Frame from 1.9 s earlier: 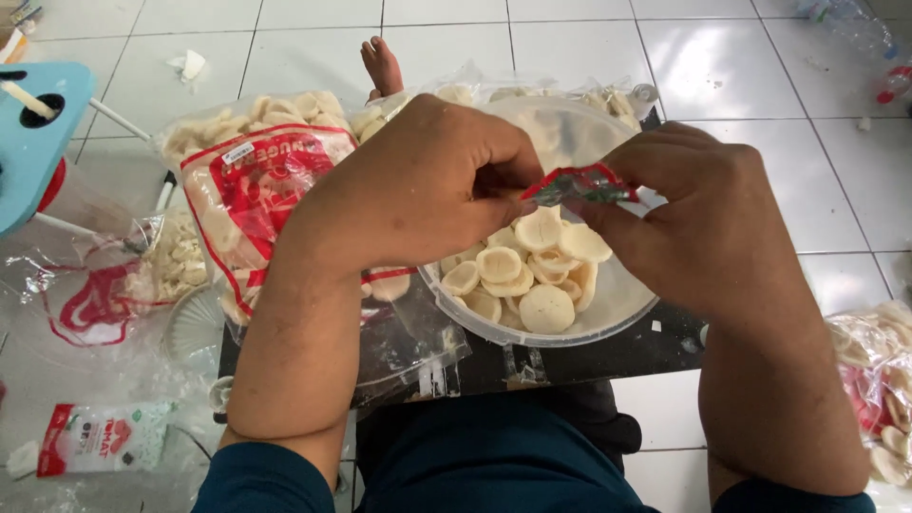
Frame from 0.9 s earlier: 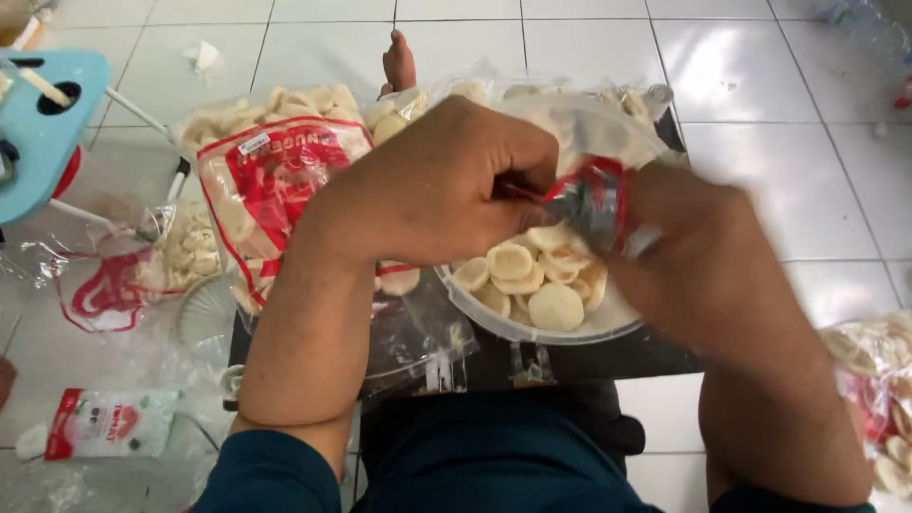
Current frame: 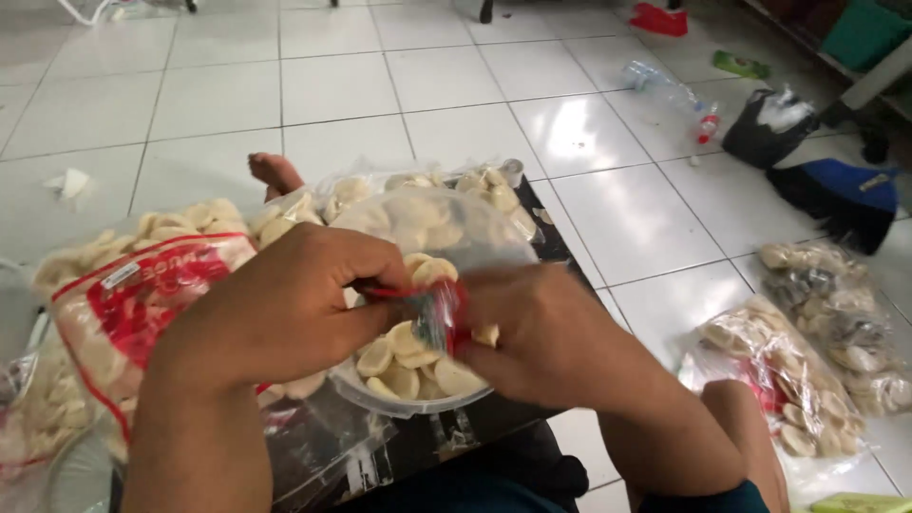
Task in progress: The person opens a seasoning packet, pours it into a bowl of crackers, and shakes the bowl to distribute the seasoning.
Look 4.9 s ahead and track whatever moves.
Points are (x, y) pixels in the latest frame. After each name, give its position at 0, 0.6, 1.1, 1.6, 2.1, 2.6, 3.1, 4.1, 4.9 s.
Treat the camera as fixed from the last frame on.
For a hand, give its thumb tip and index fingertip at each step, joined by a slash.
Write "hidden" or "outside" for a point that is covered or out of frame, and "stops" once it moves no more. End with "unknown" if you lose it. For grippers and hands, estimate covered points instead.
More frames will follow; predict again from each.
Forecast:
red and silver seasoning packet: (432, 311) (365, 224) (397, 240) (398, 245) (426, 266) (416, 257) (404, 253) (403, 223) (391, 222)
left hand: (403, 312)/(412, 309) (370, 262)/(362, 257) (387, 273)/(349, 292) (396, 270)/(347, 283) (406, 279)/(368, 288) (413, 269)/(373, 279) (403, 246)/(392, 241) (401, 230)/(383, 220) (392, 210)/(385, 202)
right hand: (458, 323)/(458, 333) (414, 260)/(448, 249) (424, 283)/(446, 266) (426, 268)/(438, 267) (436, 292)/(438, 284) (454, 249)/(454, 258) (432, 268)/(439, 257) (435, 231)/(419, 217) (408, 245)/(405, 198)

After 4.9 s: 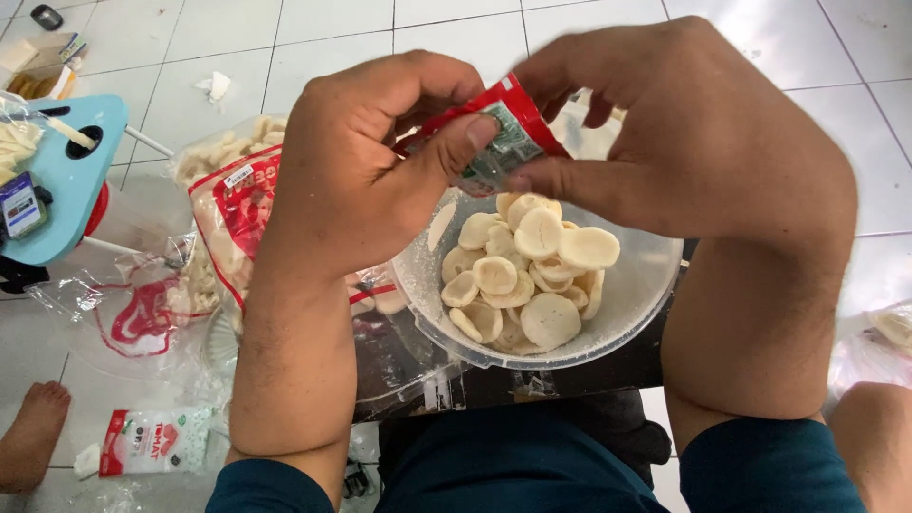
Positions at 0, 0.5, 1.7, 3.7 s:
red and silver seasoning packet: (492, 140) (506, 144) (526, 179) (489, 113)
left hand: (494, 123)/(486, 112) (506, 153)/(498, 128) (529, 220)/(525, 161) (419, 110)/(376, 69)
right hand: (510, 173)/(514, 109) (520, 165)/(564, 153) (570, 219)/(603, 201) (566, 140)/(681, 164)

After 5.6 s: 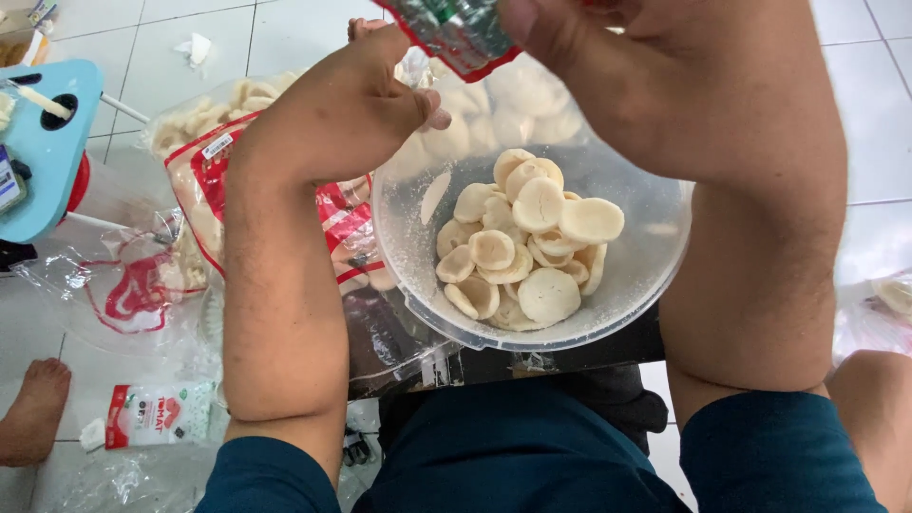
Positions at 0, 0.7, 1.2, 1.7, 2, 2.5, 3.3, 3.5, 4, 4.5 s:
red and silver seasoning packet: hidden hidden (498, 103) (502, 48) (538, 75) (530, 65) (556, 82) (542, 87) (551, 117) (527, 81)
left hand: (430, 97)/(467, 55) (472, 85)/(443, 30) (463, 68)/(397, 22) (462, 107)/(471, 55) (474, 113)/(471, 85) (479, 101)/(470, 87) (487, 126)/(479, 127) (492, 134)/(502, 100) (501, 154)/(493, 141) (500, 123)/(468, 124)

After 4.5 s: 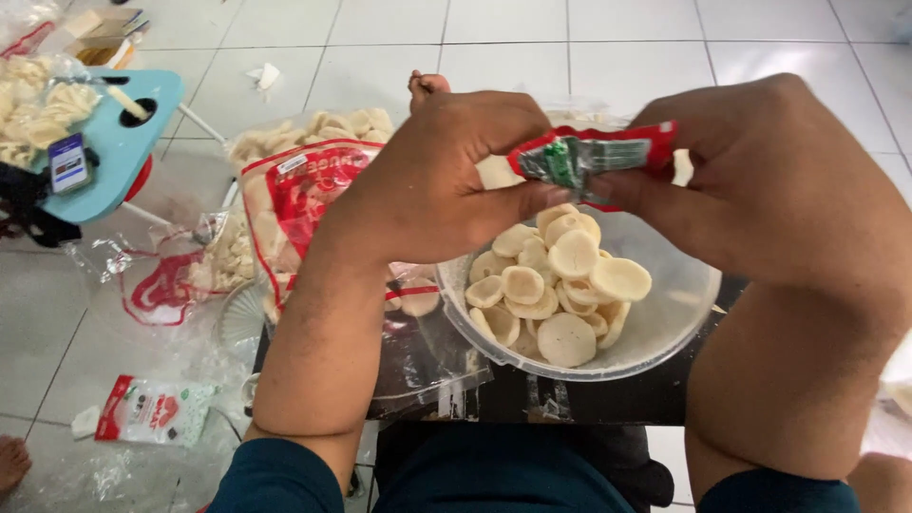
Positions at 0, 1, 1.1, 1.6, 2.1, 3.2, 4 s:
red and silver seasoning packet: (591, 161) (587, 127) (579, 140) (571, 160) (577, 165) (591, 174) (597, 122)
left hand: (568, 192)/(540, 188) (587, 176)/(590, 125) (587, 179)/(592, 136) (580, 176)/(577, 157) (565, 200)/(580, 156) (559, 215)/(559, 144) (576, 164)/(543, 86)
right hand: (596, 194)/(622, 201) (605, 187)/(596, 145) (600, 189)/(585, 157) (602, 175)/(623, 181) (599, 186)/(667, 196) (609, 197)/(659, 205) (620, 170)/(644, 182)

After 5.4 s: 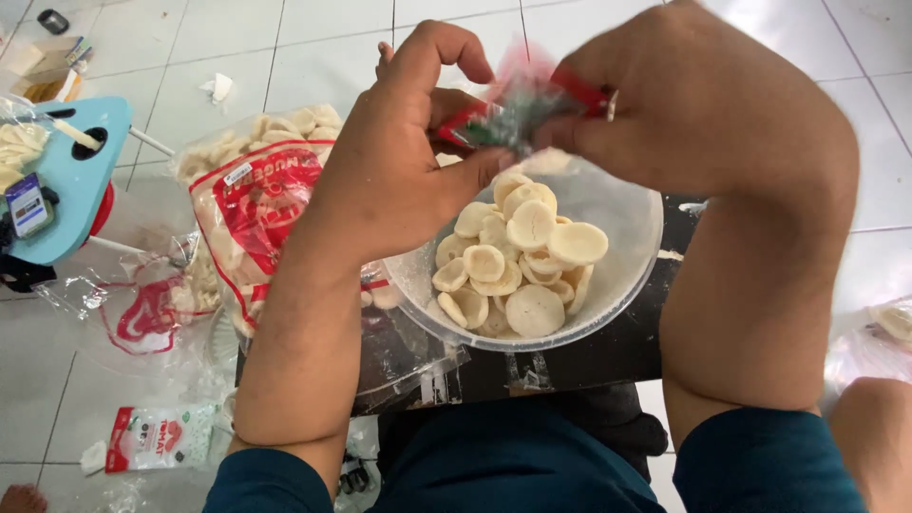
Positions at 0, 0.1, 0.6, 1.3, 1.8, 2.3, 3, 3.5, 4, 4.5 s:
red and silver seasoning packet: (519, 108) (518, 116) (501, 202) (521, 112) (523, 144) (468, 188) (466, 168) (532, 169) (446, 164) (466, 119)
left hand: (514, 164)/(481, 98) (515, 158)/(476, 96) (496, 248)/(478, 167) (503, 163)/(466, 99) (510, 172)/(495, 100) (472, 225)/(453, 133) (461, 226)/(449, 129) (522, 211)/(508, 109) (427, 220)/(418, 110) (456, 168)/(430, 57)
right hand: (545, 150)/(596, 144) (550, 137)/(578, 129) (516, 230)/(571, 235) (559, 148)/(627, 153) (586, 133)/(635, 145) (522, 229)/(560, 228) (519, 207)/(554, 208) (588, 199)/(615, 195) (499, 204)/(516, 209) (528, 152)/(535, 164)

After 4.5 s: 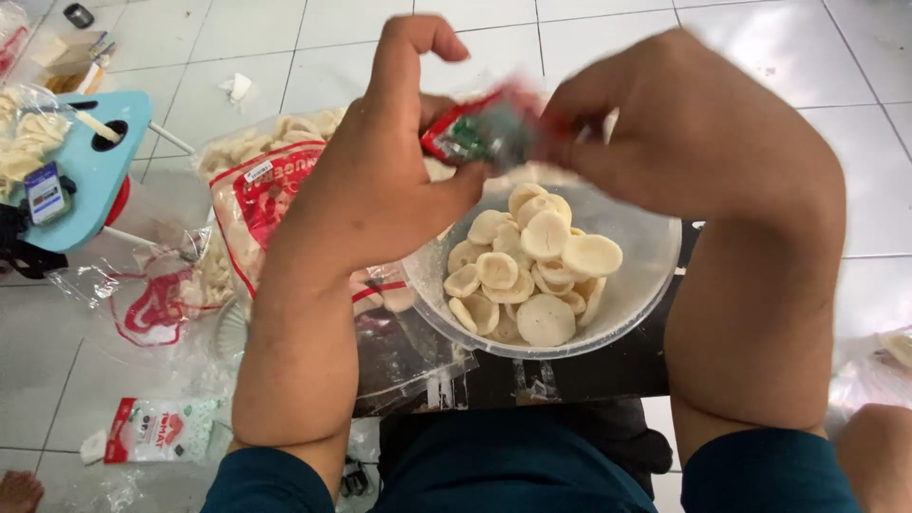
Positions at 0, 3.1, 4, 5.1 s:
red and silver seasoning packet: (492, 131) hidden (650, 265) (650, 265)
left hand: (480, 178)/(461, 71) (238, 379)/(222, 375) (179, 333)/(177, 324) (216, 406)/(195, 414)
right hand: (549, 165)/(555, 177) (731, 251)/(721, 257) (699, 259)/(718, 245) (704, 294)/(724, 291)

